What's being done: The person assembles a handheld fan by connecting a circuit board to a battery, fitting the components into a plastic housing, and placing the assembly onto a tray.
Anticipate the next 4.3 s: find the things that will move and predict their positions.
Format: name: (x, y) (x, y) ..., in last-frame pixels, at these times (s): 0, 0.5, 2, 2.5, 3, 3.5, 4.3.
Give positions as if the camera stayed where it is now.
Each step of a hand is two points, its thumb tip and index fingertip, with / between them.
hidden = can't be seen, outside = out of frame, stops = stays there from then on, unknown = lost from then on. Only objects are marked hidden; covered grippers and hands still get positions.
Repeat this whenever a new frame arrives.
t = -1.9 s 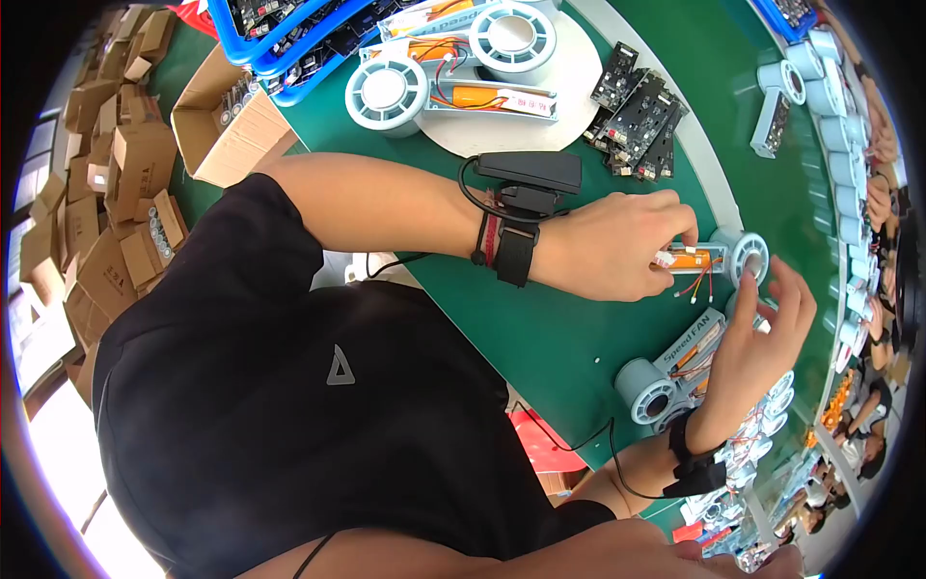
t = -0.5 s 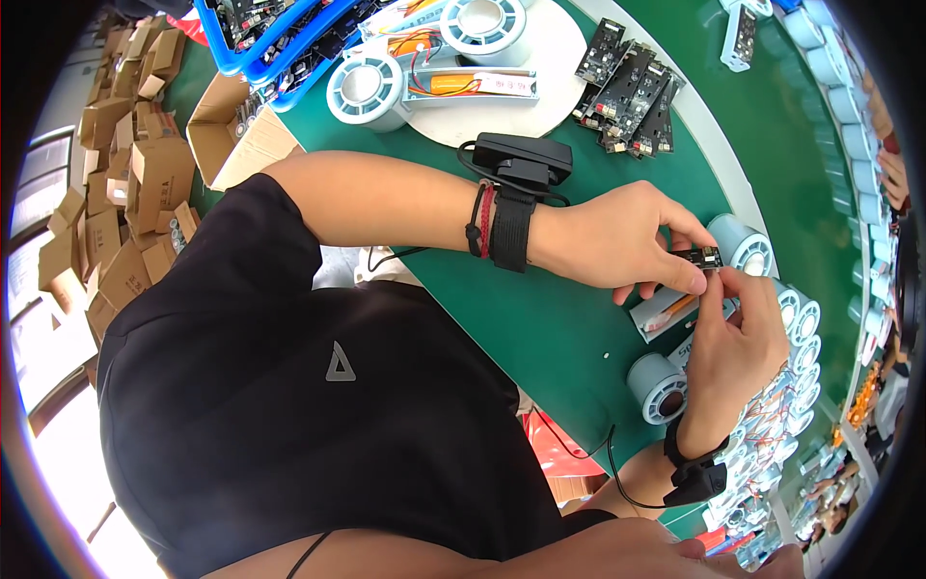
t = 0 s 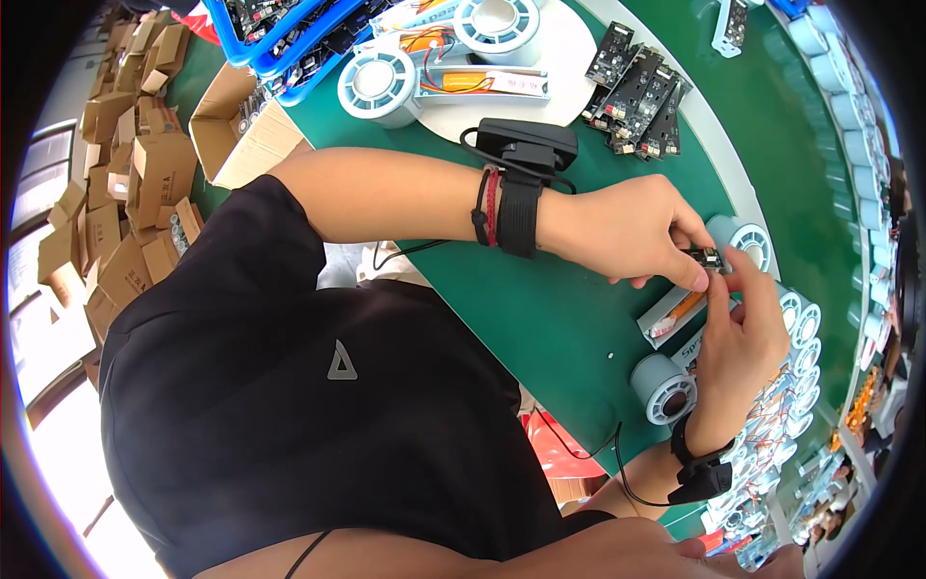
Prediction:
black circuit board: (705, 259) (708, 255) (705, 254) (709, 261) (723, 273) (706, 272) (696, 271)
left hand: (706, 294)/(705, 257) (707, 290)/(715, 266) (704, 286)/(736, 257) (697, 283)/(736, 264) (700, 277)/(734, 262) (680, 281)/(720, 270) (679, 274)/(718, 290)
right hand: (720, 275)/(729, 271) (746, 319)/(759, 303) (732, 284)/(738, 272) (734, 284)/(741, 268) (729, 290)/(731, 272) (718, 284)/(714, 270) (709, 296)/(701, 291)

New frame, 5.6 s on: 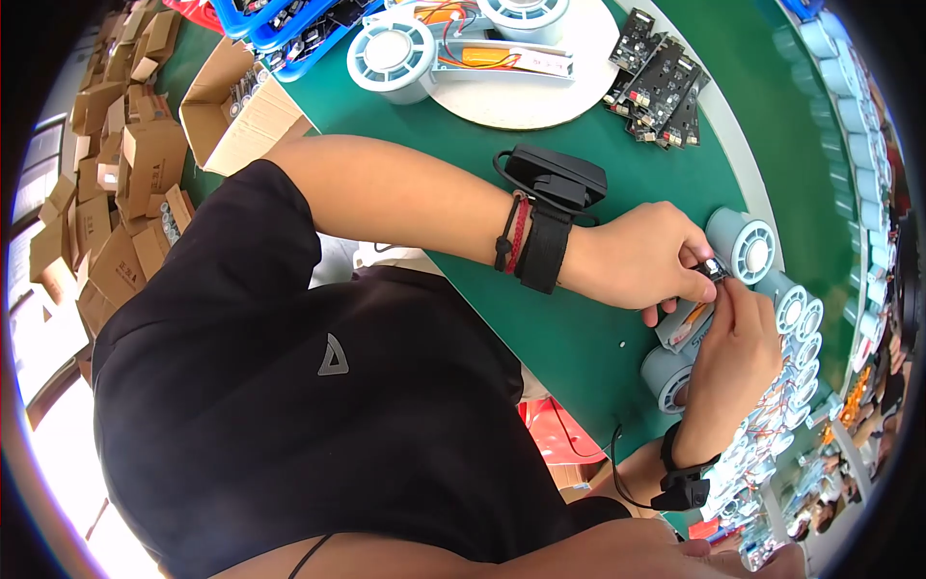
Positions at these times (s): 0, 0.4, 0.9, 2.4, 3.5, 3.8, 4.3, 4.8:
light blue fan housing with battery: (728, 261) (728, 261) (728, 261) (730, 235) (785, 70) stops
black circuit board: (709, 269) (706, 274) (687, 274) (704, 266) (776, 80) stops
light blue fan housing with battery: (673, 373) (673, 373) (673, 373) (673, 373) (690, 302) (712, 294) (714, 287) (716, 279)
black circuit board: hidden hidden hidden hidden hidden hidden (658, 113) (691, 115)
left hand: (713, 296)/(705, 276) (702, 307)/(693, 287) (712, 292)/(707, 283) (713, 292)/(711, 265) (749, 248)/(771, 255) (660, 296)/(685, 277) (702, 295)/(704, 278) (694, 286)/(705, 278)
right hand: (728, 290)/(732, 280) (723, 294)/(727, 289) (714, 305)/(722, 285) (730, 278)/(731, 277) (676, 364)/(682, 339) (740, 342)/(740, 318) (664, 140)/(669, 97) (740, 163)/(745, 134)

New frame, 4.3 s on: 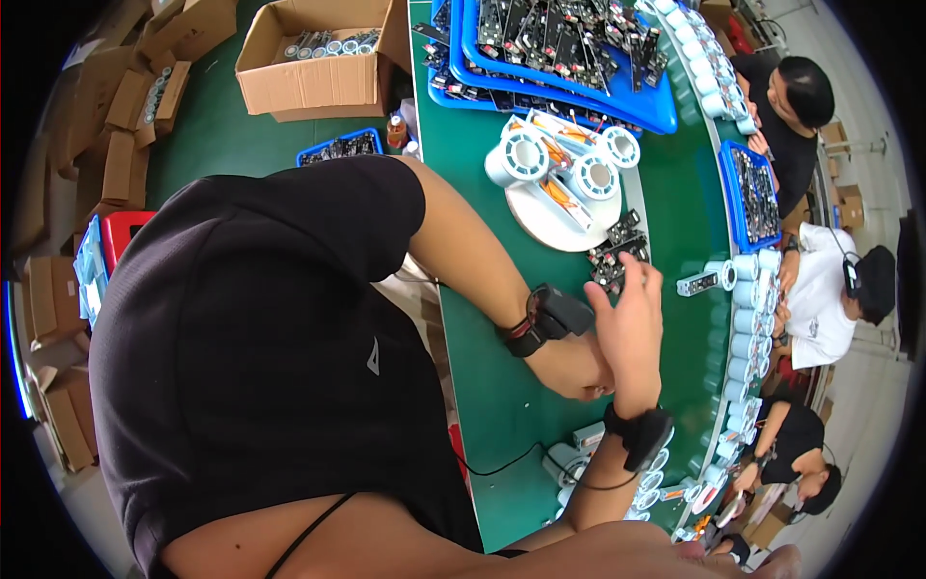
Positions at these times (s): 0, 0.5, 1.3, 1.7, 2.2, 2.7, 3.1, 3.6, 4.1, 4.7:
black circuit board: (615, 271) (635, 279) (616, 346) (624, 370) (609, 365) (619, 371) (621, 383) (616, 377) (613, 361) (613, 373)
left hand: (588, 393)/(592, 383) (591, 378)/(599, 377) (613, 364)/(626, 354) (618, 381)/(628, 376) (614, 378)/(621, 375) (612, 376)/(632, 376) (614, 382)/(629, 383) (609, 378)/(622, 385) (612, 378)/(623, 372) (605, 383)/(627, 378)
right hand: (611, 286)/(626, 265) (650, 313)/(660, 298) (599, 400)/(610, 386) (613, 390)/(615, 387) (616, 389)/(616, 388) (625, 389)/(629, 391) (623, 391)/(629, 393) (624, 390)/(629, 389) (599, 405)/(609, 405) (626, 399)/(627, 393)

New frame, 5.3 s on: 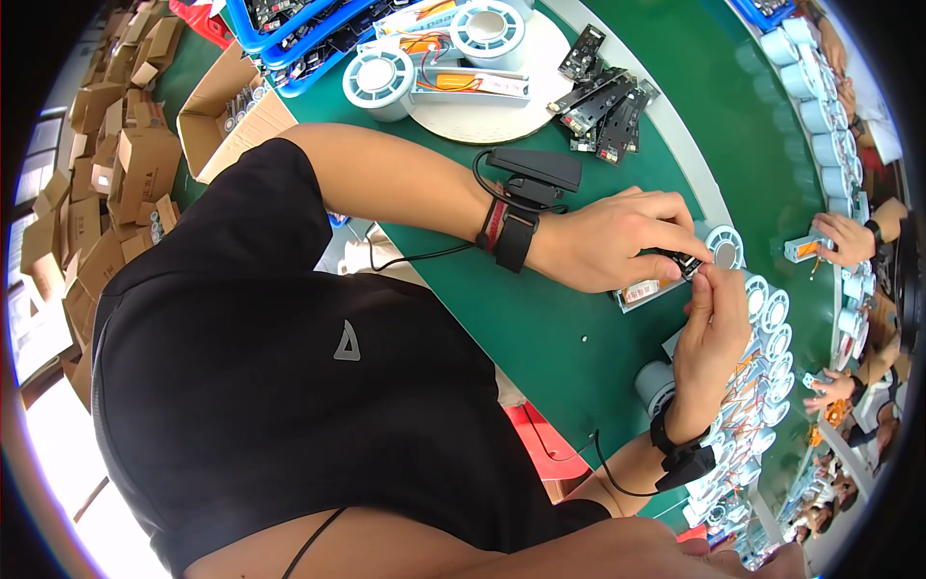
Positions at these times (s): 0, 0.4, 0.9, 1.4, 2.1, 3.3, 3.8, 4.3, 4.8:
left hand: (671, 283)/(704, 264) (674, 282)/(708, 266) (674, 285)/(712, 269) (672, 281)/(705, 270) (668, 278)/(696, 266) (668, 277)/(698, 281) (661, 274)/(697, 267) (654, 281)/(692, 278) (657, 278)/(691, 287)
right hand: (704, 272)/(702, 270) (706, 274)/(697, 275) (709, 276)/(707, 275) (693, 285)/(693, 282) (704, 277)/(704, 271) (696, 285)/(693, 271) (690, 278)/(681, 274) (681, 284)/(675, 280) (682, 290)/(675, 288)

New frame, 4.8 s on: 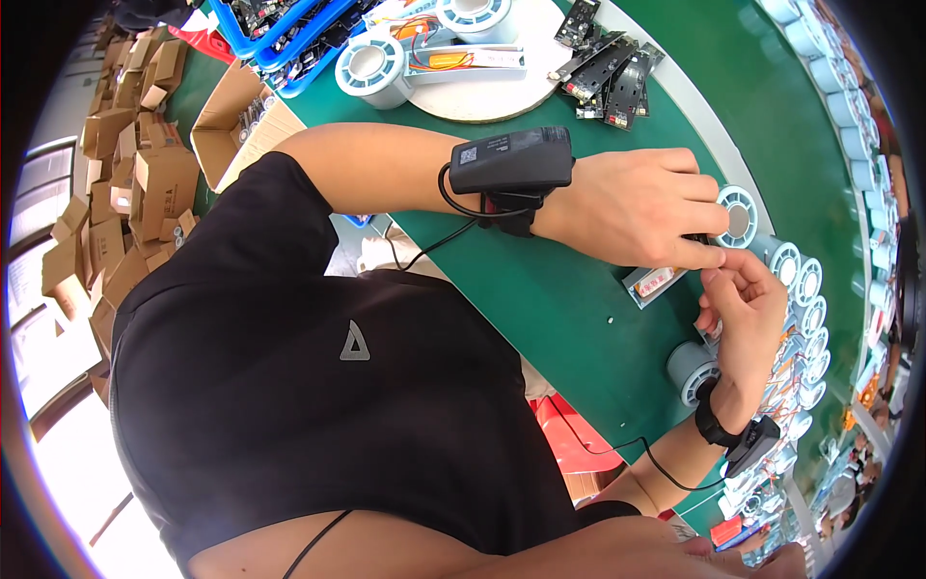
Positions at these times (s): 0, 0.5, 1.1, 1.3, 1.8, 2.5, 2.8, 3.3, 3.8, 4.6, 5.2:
light blue fan housing with battery: (680, 268) (680, 268) (680, 268) (680, 268) (680, 268) (680, 268) (699, 244) (692, 240) (683, 230) (679, 178) (748, 41)
black circuit board: (700, 240) (686, 221) (665, 214) (670, 219) (666, 214) (663, 275) (668, 288) (662, 279) (639, 280) (721, 138) (753, 51)
left hand: (682, 252)/(717, 260) (694, 250)/(714, 227) (703, 252)/(699, 243) (712, 260)/(705, 245) (707, 269)/(701, 248) (703, 253)/(689, 242) (713, 258)/(692, 253) (711, 255)/(693, 245) (720, 256)/(713, 236) (720, 261)/(718, 235) (702, 277)/(712, 265)
right hand: (709, 264)/(702, 263) (714, 255)/(712, 242) (716, 250)/(722, 246) (727, 256)/(731, 250) (723, 265)/(728, 254) (712, 269)/(718, 265) (719, 266)/(726, 256) (728, 264)/(737, 256) (730, 271)/(718, 274) (699, 275)/(722, 289) (787, 225)/(808, 202)

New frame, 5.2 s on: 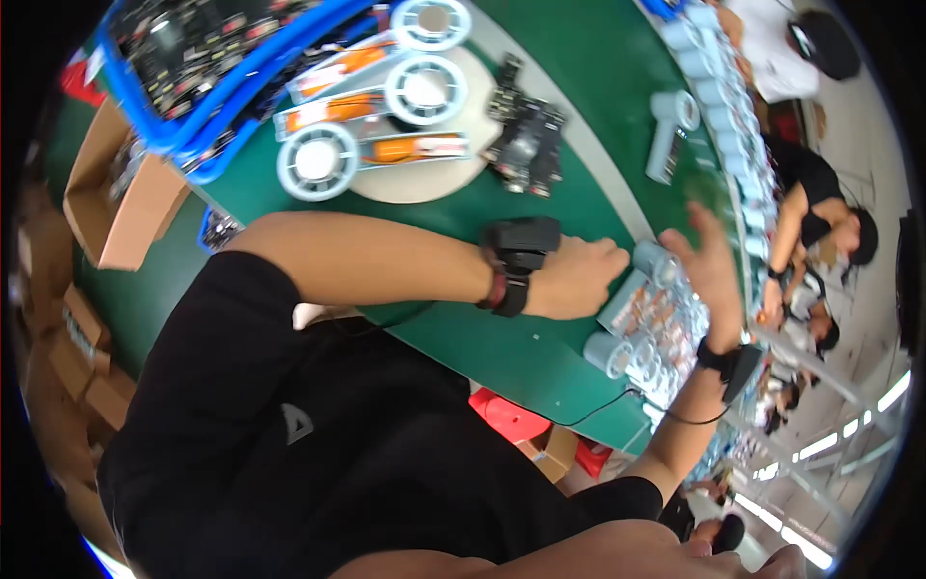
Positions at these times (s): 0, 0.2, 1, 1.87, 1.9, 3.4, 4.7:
light blue fan housing with battery: (637, 287) (637, 290) (610, 249) (627, 280) stops
black circuit board: hidden hidden hidden (641, 260) (637, 262) (608, 238) (611, 241)
left hand: (602, 289)/(610, 278) (605, 227)/(615, 214) (571, 188)/(589, 175) (630, 227)/(651, 224) (622, 230)/(641, 228) (614, 258)/(626, 226) (607, 257)/(622, 237)
right hand: (669, 231)/(689, 209) (647, 274)/(672, 241) (618, 209)/(634, 184) (645, 240)/(649, 217) (647, 244)/(646, 222) (634, 248)/(633, 246) (626, 267)/(635, 262)

